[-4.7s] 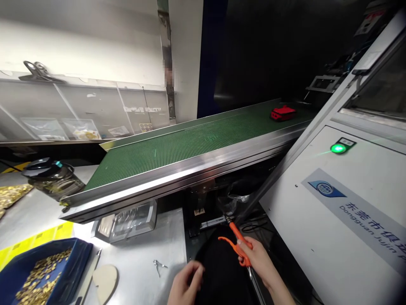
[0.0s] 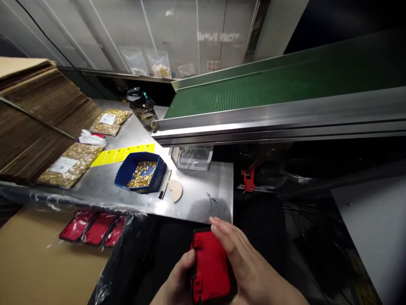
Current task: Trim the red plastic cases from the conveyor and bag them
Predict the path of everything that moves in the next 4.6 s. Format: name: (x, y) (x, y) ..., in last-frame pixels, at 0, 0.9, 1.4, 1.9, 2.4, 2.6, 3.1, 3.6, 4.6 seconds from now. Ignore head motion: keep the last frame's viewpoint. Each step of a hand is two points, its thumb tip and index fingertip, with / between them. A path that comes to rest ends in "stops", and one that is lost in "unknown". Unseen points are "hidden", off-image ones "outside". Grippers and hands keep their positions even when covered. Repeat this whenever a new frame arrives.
red plastic case with black trim: (212, 266) (218, 248) (232, 248) (232, 252) (230, 252) (226, 245) (219, 269) (220, 277) (219, 272)
left hand: (194, 251)/(224, 251) (227, 264)/(218, 224) (225, 278)/(207, 219) (227, 285)/(215, 225) (225, 281)/(214, 222) (224, 277)/(212, 226) (219, 271)/(222, 250) (216, 298)/(216, 255) (212, 264)/(221, 261)
right hand: outside/(213, 231) (231, 256)/(226, 229) (241, 235)/(231, 226) (242, 238)/(233, 226) (241, 238)/(233, 225) (240, 228)/(229, 222) (231, 223)/(215, 237) (233, 295)/(225, 254) (229, 267)/(221, 265)

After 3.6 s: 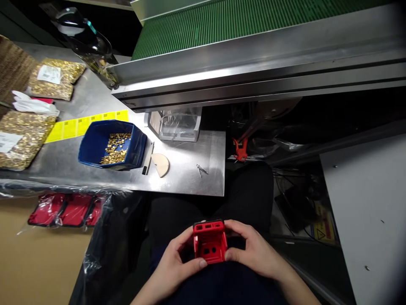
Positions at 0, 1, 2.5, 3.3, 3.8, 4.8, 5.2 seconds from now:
red plastic case with black trim: (210, 241) (209, 237) (214, 230) (216, 228) (215, 226) (208, 222) (212, 222)
left hand: (206, 263)/(205, 224) (201, 233)/(211, 227) (215, 242)/(206, 208) (216, 238)/(207, 209) (213, 234)/(208, 209) (205, 216)/(210, 211) (210, 223)/(210, 211)
right hand: (223, 259)/(214, 223) (219, 234)/(210, 231) (223, 217)/(215, 221) (219, 215)/(213, 226) (218, 241)/(212, 232) (211, 212)/(201, 216) (213, 212)/(210, 221)

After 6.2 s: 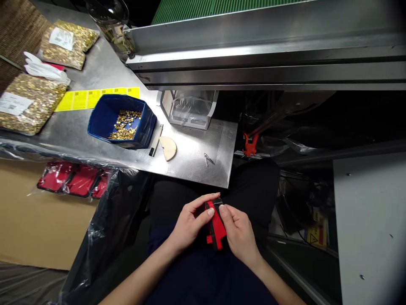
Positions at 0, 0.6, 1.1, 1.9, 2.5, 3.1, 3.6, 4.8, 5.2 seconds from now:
red plastic case with black trim: (216, 225) (216, 222) (216, 222) (214, 216) (212, 215) (215, 212) (221, 208) (212, 225) (209, 220)
left hand: (215, 208)/(219, 195) (213, 206)/(218, 195) (207, 202)/(217, 197) (205, 201)/(217, 199) (222, 237)/(214, 196) (214, 214)/(214, 193) (216, 226)/(214, 198) (192, 224)/(212, 196) (209, 229)/(210, 194)
right hand: (221, 205)/(220, 224) (219, 203)/(217, 222) (220, 202)/(217, 220) (211, 225)/(210, 221) (223, 207)/(213, 213) (217, 206)/(210, 215) (232, 195)/(224, 202) (228, 225)/(216, 222) (225, 220)/(211, 216)

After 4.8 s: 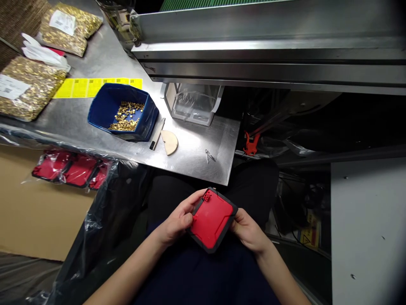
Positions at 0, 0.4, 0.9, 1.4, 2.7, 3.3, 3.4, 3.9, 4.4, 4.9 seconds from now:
red plastic case with black trim: (212, 220) (209, 215) (210, 219) (209, 219) (216, 223) (219, 224) stops
left hand: (193, 218)/(213, 191) (208, 223)/(210, 190) (203, 200)/(213, 206) (206, 211)/(208, 209) (217, 232)/(220, 218) (212, 215)/(217, 212) (211, 215)/(217, 210) (212, 229)/(216, 207) (216, 226)/(219, 208) (216, 221)/(220, 207)
right hand: (227, 221)/(215, 218) (225, 216)/(210, 211) (223, 218)/(209, 218) (209, 235)/(213, 205) (224, 211)/(216, 196) (220, 214)/(220, 202) (222, 213)/(220, 203) (223, 212)/(220, 209) (229, 214)/(217, 211) (226, 233)/(222, 231)

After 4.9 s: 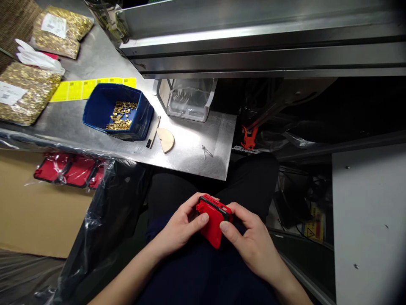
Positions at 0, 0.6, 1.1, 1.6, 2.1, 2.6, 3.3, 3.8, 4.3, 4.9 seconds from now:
red plastic case with black trim: (214, 220) (209, 259) (211, 245) (220, 260) (219, 256) (219, 256) (219, 256) (218, 255) (214, 255) (218, 257)
left hand: (210, 215)/(215, 201) (204, 220)/(223, 237) (204, 238)/(222, 205) (210, 277)/(244, 249) (208, 264)/(240, 248) (209, 258)/(238, 248) (209, 255)/(237, 243) (208, 254)/(236, 239) (202, 249)/(235, 227) (205, 253)/(241, 245)
right hand: (220, 225)/(217, 224) (218, 233)/(205, 214) (214, 217)/(205, 211) (231, 204)/(215, 222) (235, 203)/(228, 228) (237, 208)/(228, 230) (238, 209)/(231, 230) (237, 206)/(231, 226) (240, 206)/(234, 228) (234, 209)/(212, 215)

